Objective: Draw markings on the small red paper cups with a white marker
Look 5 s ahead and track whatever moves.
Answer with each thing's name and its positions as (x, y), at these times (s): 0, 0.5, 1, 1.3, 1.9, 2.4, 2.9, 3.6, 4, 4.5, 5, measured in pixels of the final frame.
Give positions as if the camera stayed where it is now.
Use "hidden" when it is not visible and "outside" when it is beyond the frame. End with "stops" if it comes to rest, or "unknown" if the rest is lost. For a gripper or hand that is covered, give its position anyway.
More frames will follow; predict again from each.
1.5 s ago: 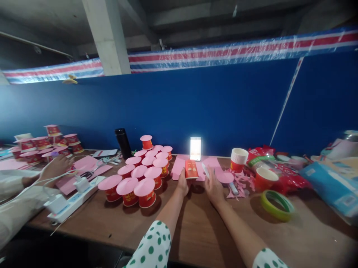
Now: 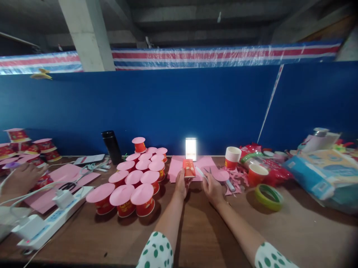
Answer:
white marker: (201, 174) (205, 175) (205, 174) (208, 174) (204, 181) (202, 183) stops

